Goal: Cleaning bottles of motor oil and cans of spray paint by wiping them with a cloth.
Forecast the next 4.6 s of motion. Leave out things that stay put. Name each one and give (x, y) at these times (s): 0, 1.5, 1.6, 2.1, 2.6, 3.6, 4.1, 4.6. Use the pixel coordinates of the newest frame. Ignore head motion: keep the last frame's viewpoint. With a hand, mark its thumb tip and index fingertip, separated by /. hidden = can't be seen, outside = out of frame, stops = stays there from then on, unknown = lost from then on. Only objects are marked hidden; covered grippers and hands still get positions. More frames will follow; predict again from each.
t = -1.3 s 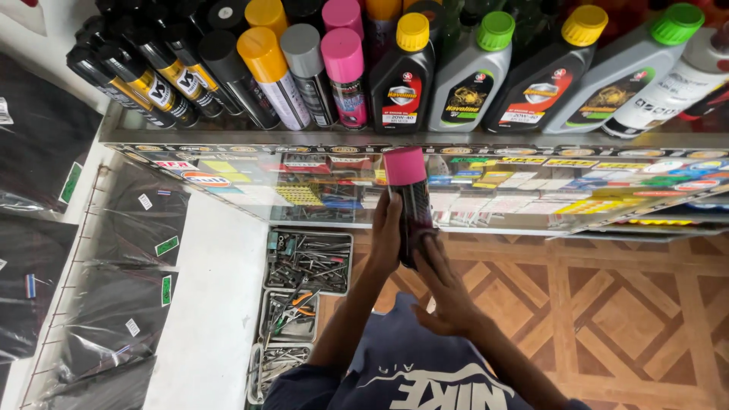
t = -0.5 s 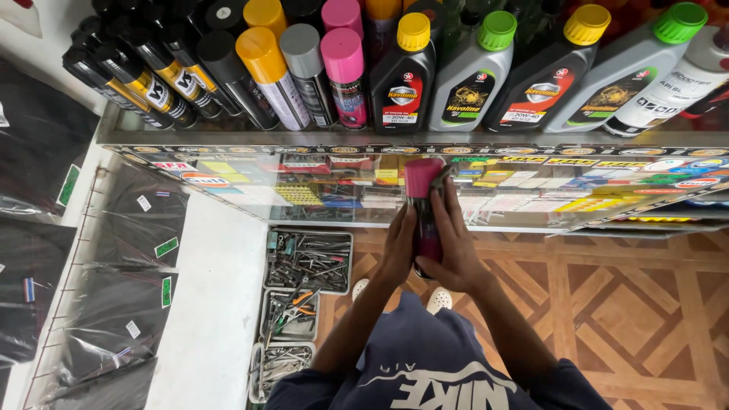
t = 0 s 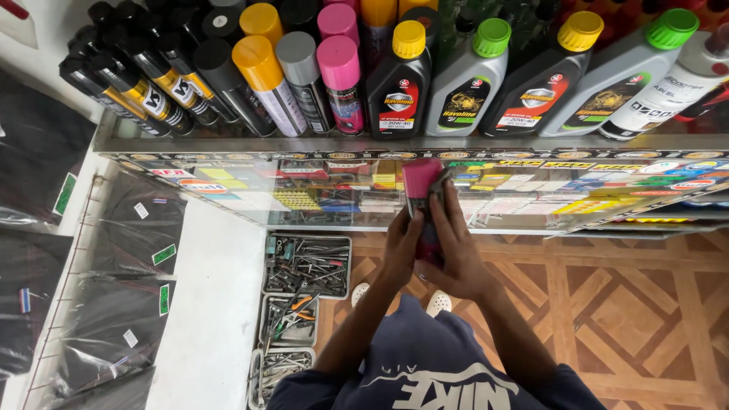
pink-capped spray paint can: (425, 214) (413, 202) (408, 209) (414, 208) (409, 210) (406, 209) (395, 208) (379, 202)
dark wiping cloth: (440, 184) (425, 211) (432, 221) (438, 217) (437, 223) (428, 212) (426, 259) (413, 260)
left hand: (422, 211)/(429, 204) (407, 209)/(403, 188) (412, 210)/(404, 187) (401, 202)/(403, 184) (418, 208)/(408, 188) (426, 202)/(414, 199) (423, 214)/(396, 194) (410, 210)/(385, 191)
right hand: (414, 265)/(428, 201) (402, 280)/(419, 221) (412, 284)/(431, 222) (418, 283)/(437, 219) (418, 291)/(432, 227) (417, 252)/(426, 204) (438, 245)/(427, 232) (441, 259)/(421, 241)

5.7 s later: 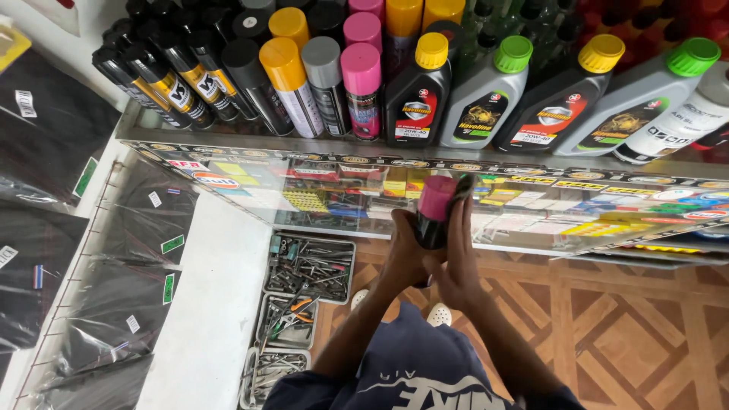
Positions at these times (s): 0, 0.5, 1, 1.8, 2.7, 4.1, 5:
pink-capped spray paint can: (432, 222) (448, 249) (454, 214) outside outside (402, 41) (402, 41)
yellow-capped white spray paint can: (402, 31) (402, 31) (402, 31) (402, 31) (402, 31) (402, 31) (408, 9)
dark wiping cloth: (462, 190) (451, 205) (511, 216) hidden hidden hidden hidden
left hand: (450, 251)/(416, 223) (469, 268)/(441, 230) (481, 225)/(452, 192) (486, 21)/outside (398, 33)/outside (381, 30)/outside (378, 16)/outside
right hand: (427, 246)/(459, 197) (451, 241)/(463, 212) (520, 210)/(515, 194) unknown

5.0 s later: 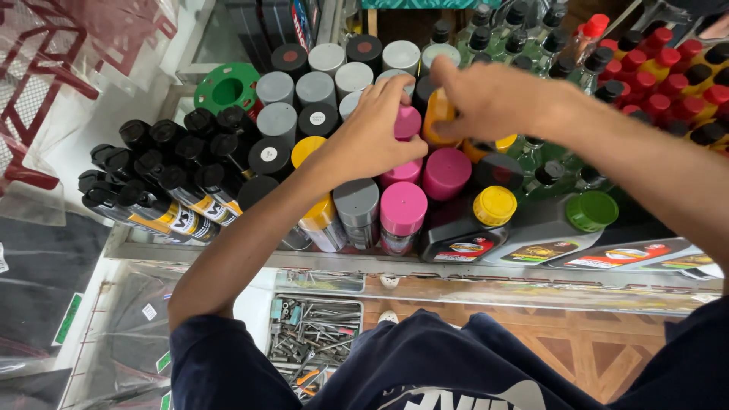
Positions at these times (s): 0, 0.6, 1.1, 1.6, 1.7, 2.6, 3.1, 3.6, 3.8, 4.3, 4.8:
yellow-capped white spray paint can: (442, 118) (486, 74) (451, 255) (502, 396) outside (511, 378) (483, 377) (515, 371) (530, 368) (560, 359) (571, 357)
dark wiping cloth: hidden hidden outside (603, 404) (617, 409) (549, 389) (514, 375) (547, 386) (555, 395) (601, 388) (616, 344)
left hand: (417, 145)/(412, 82) (506, 112)/(489, 39) (484, 316)/(453, 230) (513, 394)/(489, 367) (540, 405)/(517, 373) (516, 373)/(506, 343) (473, 356)/(472, 332) (500, 359)/(497, 326) (529, 372)/(522, 337) (565, 363)/(539, 322) (581, 371)/(555, 332)

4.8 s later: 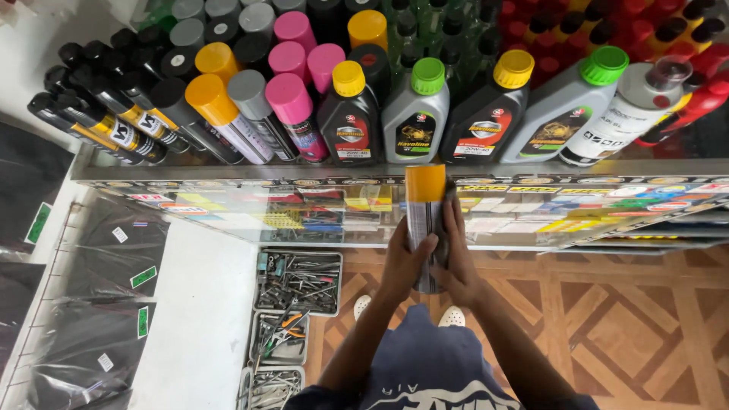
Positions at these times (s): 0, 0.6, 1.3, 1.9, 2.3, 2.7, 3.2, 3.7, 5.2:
yellow-capped white spray paint can: (426, 227) (417, 220) (418, 237) (400, 229) (400, 232) (378, 222) (390, 225) (426, 252) (464, 254)
dark wiping cloth: (449, 205) (429, 214) (440, 247) (434, 281) (423, 284) (422, 277) (431, 224) (409, 214) (480, 206)
left hand: (434, 238)/(424, 215) (417, 232)/(420, 212) (424, 247)/(415, 218) (414, 244)/(404, 224) (425, 250)/(399, 222) (403, 235)/(386, 211) (407, 234)/(399, 216) (443, 287)/(428, 236) (489, 285)/(465, 239)
right hand: (419, 274)/(442, 207) (409, 281)/(427, 214) (410, 296)/(438, 226) (432, 297)/(424, 263) (458, 287)/(433, 267) (438, 273)/(431, 261) (451, 257)/(446, 230) (427, 249)/(414, 198) (487, 240)/(490, 217)

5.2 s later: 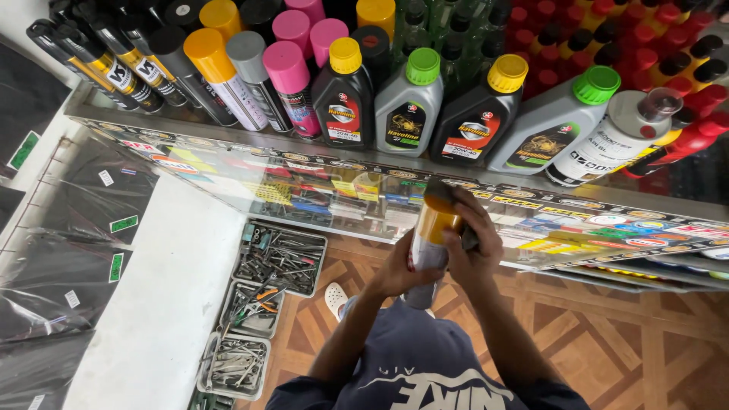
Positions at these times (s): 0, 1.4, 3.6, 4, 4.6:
yellow-capped white spray paint can: (431, 245) (409, 248) outside outside outside
dark wiping cloth: (447, 196) (377, 208) hidden outside hidden
left hand: (447, 278)/(436, 231) (411, 283)/(409, 236) outside outside (306, 5)/outside
right hand: (446, 230)/(454, 209) (393, 259)/(418, 188) unknown

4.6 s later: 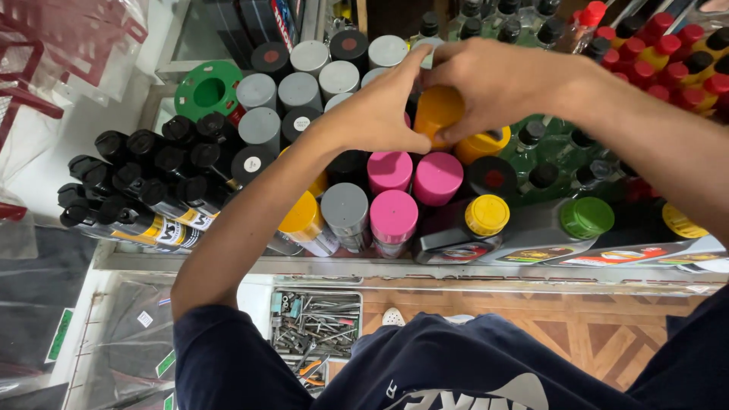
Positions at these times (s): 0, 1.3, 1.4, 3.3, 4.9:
yellow-capped white spray paint can: (439, 115) (432, 130) (432, 130) (432, 130) hidden
black spray paint can: hidden (459, 91) (458, 89) (520, 116) outside
dark wiping cloth: hidden (447, 75) (445, 74) hidden (485, 409)
left hand: (425, 145)/(430, 46) (418, 147)/(418, 61) (418, 148)/(416, 59) (525, 115)/(494, 48) (487, 394)/(489, 396)
right hand: (445, 136)/(433, 91) (455, 95)/(427, 63) (450, 96)/(424, 56) unknown

